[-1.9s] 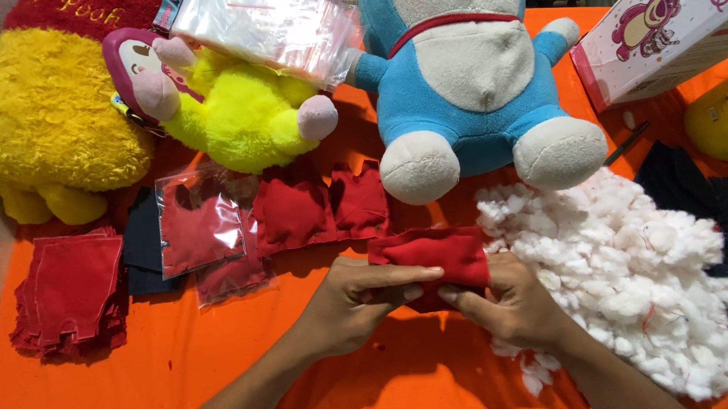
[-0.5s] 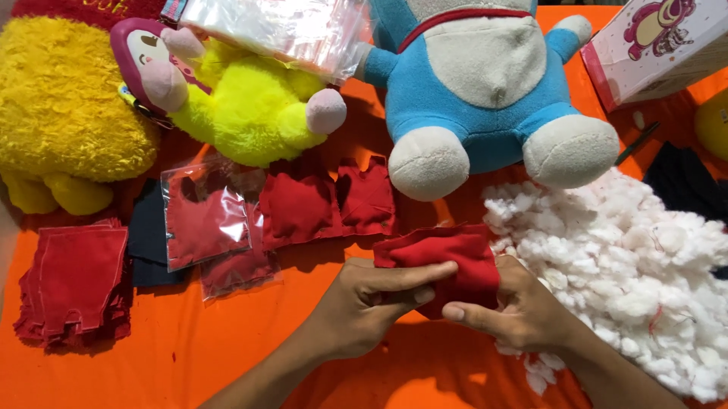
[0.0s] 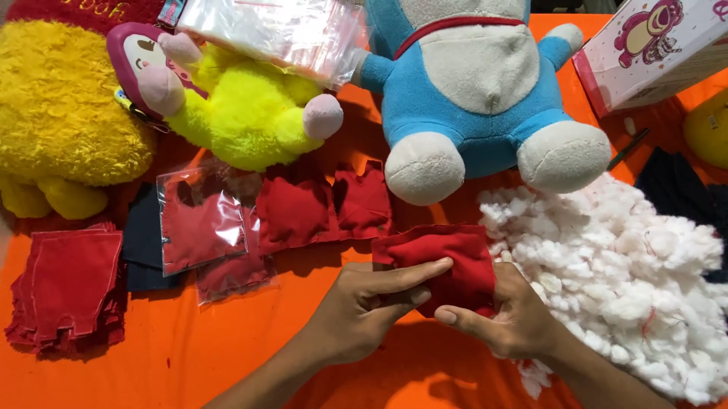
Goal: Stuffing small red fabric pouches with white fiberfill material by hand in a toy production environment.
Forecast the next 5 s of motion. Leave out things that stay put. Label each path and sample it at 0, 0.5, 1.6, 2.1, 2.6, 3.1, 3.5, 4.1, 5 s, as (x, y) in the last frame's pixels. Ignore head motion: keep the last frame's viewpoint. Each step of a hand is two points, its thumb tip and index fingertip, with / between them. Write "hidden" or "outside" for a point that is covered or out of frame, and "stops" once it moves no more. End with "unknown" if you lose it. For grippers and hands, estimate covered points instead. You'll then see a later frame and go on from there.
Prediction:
red fabric pouch: (437, 264) (436, 265) (434, 262) (437, 262) (431, 270) (426, 258) (427, 265) (433, 253) (401, 245)
left hand: (424, 295)/(447, 263) (426, 293)/(444, 285) (416, 298)/(445, 270) (419, 300)/(444, 271) (422, 299)/(439, 296) (415, 286)/(432, 282) (412, 291)/(436, 289) (403, 266)/(401, 262) (395, 254)/(382, 204)
right hand: (438, 311)/(433, 292) (442, 307)/(435, 299) (437, 305)/(438, 303) (445, 298)/(467, 311) (440, 316)/(445, 315) (449, 301)/(448, 301) (443, 310)/(451, 315) (472, 265)/(471, 277) (490, 246)/(477, 229)

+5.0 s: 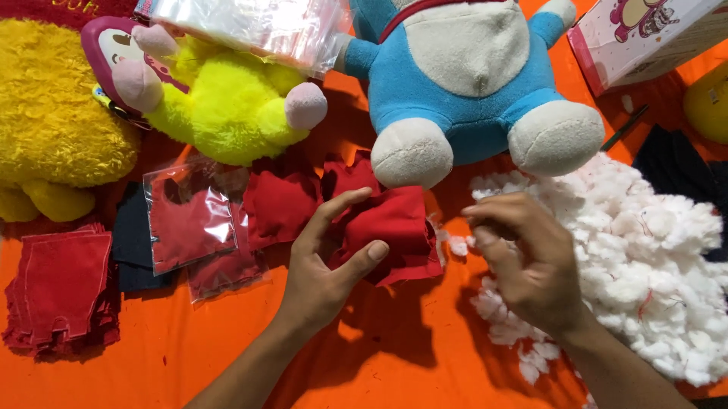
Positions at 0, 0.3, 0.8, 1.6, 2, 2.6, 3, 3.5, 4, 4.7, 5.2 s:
red fabric pouch: (389, 234) (385, 235) (390, 244) (405, 251) (404, 247) (418, 246) (429, 259) (430, 261) (431, 258) (433, 264) (407, 247)
small white fiberfill tuft: (457, 245) (451, 242) (439, 237) (443, 239) hidden hidden hidden hidden hidden hidden hidden
left hand: (383, 243)/(370, 193) (383, 245)/(373, 192) (384, 244)/(383, 218) (394, 243)/(395, 223) (397, 250)/(398, 224) (402, 266)/(419, 248) (413, 280)/(427, 259) (412, 274)/(420, 239) (412, 273)/(420, 242) (414, 276)/(424, 246) (387, 251)/(382, 200)
right hand: (481, 231)/(468, 214) (446, 259)/(438, 246) (453, 233)/(440, 220) (443, 253)/(445, 240) (436, 273)/(419, 243) (444, 271)/(434, 252) (427, 294)/(432, 299) (430, 290)/(424, 282) (448, 275)/(433, 258) (437, 295)/(429, 283) (485, 247)/(460, 232)

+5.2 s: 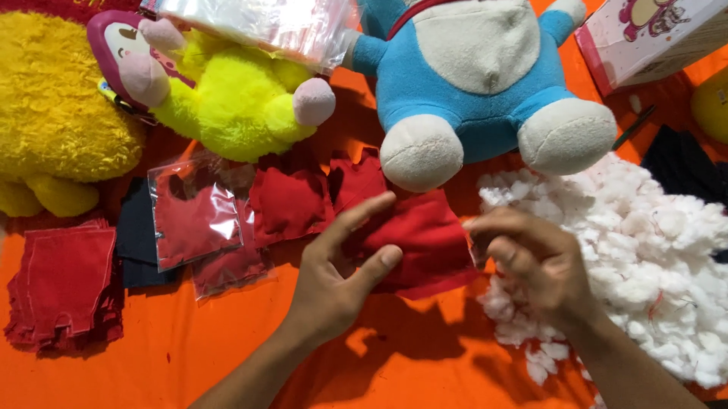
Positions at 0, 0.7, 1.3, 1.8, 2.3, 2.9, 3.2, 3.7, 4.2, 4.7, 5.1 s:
red fabric pouch: (416, 244) (416, 251) (423, 269) (414, 261) (411, 261) (416, 264) (425, 260) (426, 269) (432, 265) (436, 259) (442, 267)
left hand: (397, 248)/(391, 197) (406, 270)/(390, 234) (421, 276)/(412, 259) (412, 262)/(398, 224) (410, 257)/(398, 226) (422, 273)/(406, 249) (424, 272)/(409, 263) (424, 285)/(427, 249) (421, 277)/(424, 245) (413, 263)/(420, 241) (420, 272)/(427, 247)
right hand: (496, 245)/(469, 230) (454, 259)/(446, 228) (466, 230)/(460, 217) (470, 235)/(468, 219) (460, 268)/(460, 255) (441, 284)/(431, 272) (448, 272)/(450, 250) (447, 283)/(435, 276) (440, 285)/(424, 274) (460, 275)/(439, 258) (436, 303)/(419, 277)

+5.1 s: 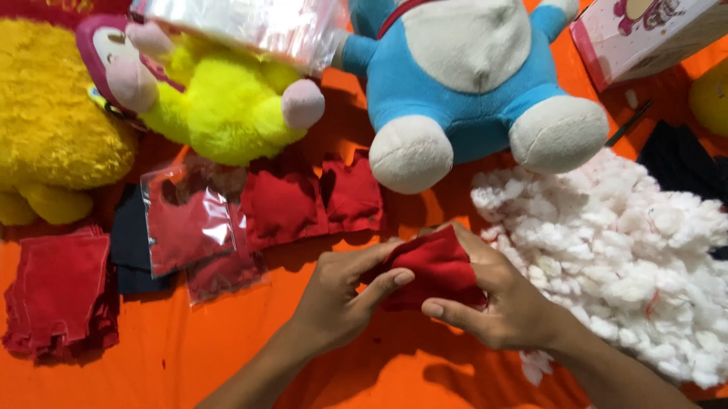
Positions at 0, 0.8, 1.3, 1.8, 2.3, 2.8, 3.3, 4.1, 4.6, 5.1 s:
red fabric pouch: (430, 268) (407, 246) (397, 249) (405, 257) (404, 261) (398, 253) (397, 261) (396, 270) (416, 257) (424, 264)
left hand: (408, 274)/(416, 248) (401, 266)/(393, 244) (396, 265)/(388, 234) (399, 267)/(401, 242) (399, 272)/(400, 259) (390, 266)/(399, 244) (401, 262)/(392, 238) (408, 274)/(398, 243) (410, 278)/(410, 241) (413, 284)/(415, 249)
right hand: (424, 306)/(407, 279) (483, 232)/(477, 217) (442, 272)/(435, 238) (440, 271)/(436, 265) (448, 264)/(432, 255) (440, 263)/(450, 279) (458, 247)/(453, 218) (442, 284)/(431, 261) (445, 272)/(445, 246) (443, 285)/(430, 267)

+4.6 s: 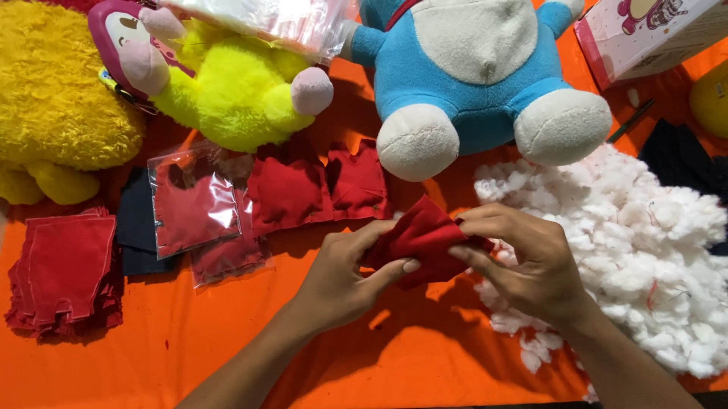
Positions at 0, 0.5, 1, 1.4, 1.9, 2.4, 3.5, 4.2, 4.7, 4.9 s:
red fabric pouch: (423, 242) (431, 250) (436, 256) (436, 258) (433, 248) (437, 258) (441, 267) (438, 268) (435, 267) (436, 259)
left hand: (417, 263)/(417, 228) (419, 269)/(422, 235) (423, 282)/(430, 244) (410, 272)/(428, 244) (419, 263)/(422, 243) (419, 268)/(417, 267) (423, 284)/(413, 283) (417, 283)/(408, 276) (410, 283)/(420, 262) (404, 273)/(419, 253)
right hand: (452, 257)/(452, 232) (449, 270)/(436, 253) (440, 281)/(432, 262) (435, 287)/(426, 263) (439, 275)/(433, 253) (441, 285)/(421, 264) (437, 296)/(450, 297) (435, 300)/(445, 294) (438, 290)/(428, 284) (435, 293)/(434, 271)

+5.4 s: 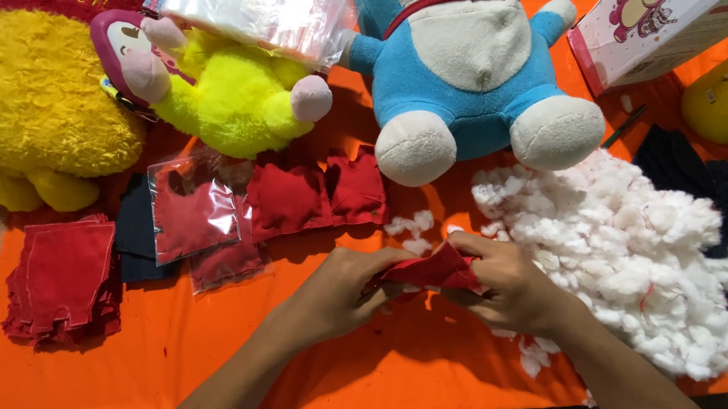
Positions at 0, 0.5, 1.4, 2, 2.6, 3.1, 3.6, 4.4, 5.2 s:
red fabric pouch: (432, 270) (411, 247) (412, 245) (410, 241) (413, 252) (425, 257) (429, 260) (434, 268) (435, 275)
left hand: (405, 285)/(426, 263) (408, 270)/(398, 265) (411, 267)/(411, 247) (409, 257)/(404, 241) (413, 270)/(416, 232) (417, 277)/(423, 244) (424, 289)/(430, 250) (414, 286)/(432, 259) (407, 290)/(431, 263)
right hand: (434, 294)/(441, 283) (489, 235)/(503, 225) (452, 249)/(442, 230) (464, 236)/(479, 204) (461, 259)/(450, 244) (448, 273)/(447, 246) (448, 276)/(450, 266) (439, 290)/(454, 280) (447, 290)/(463, 297)

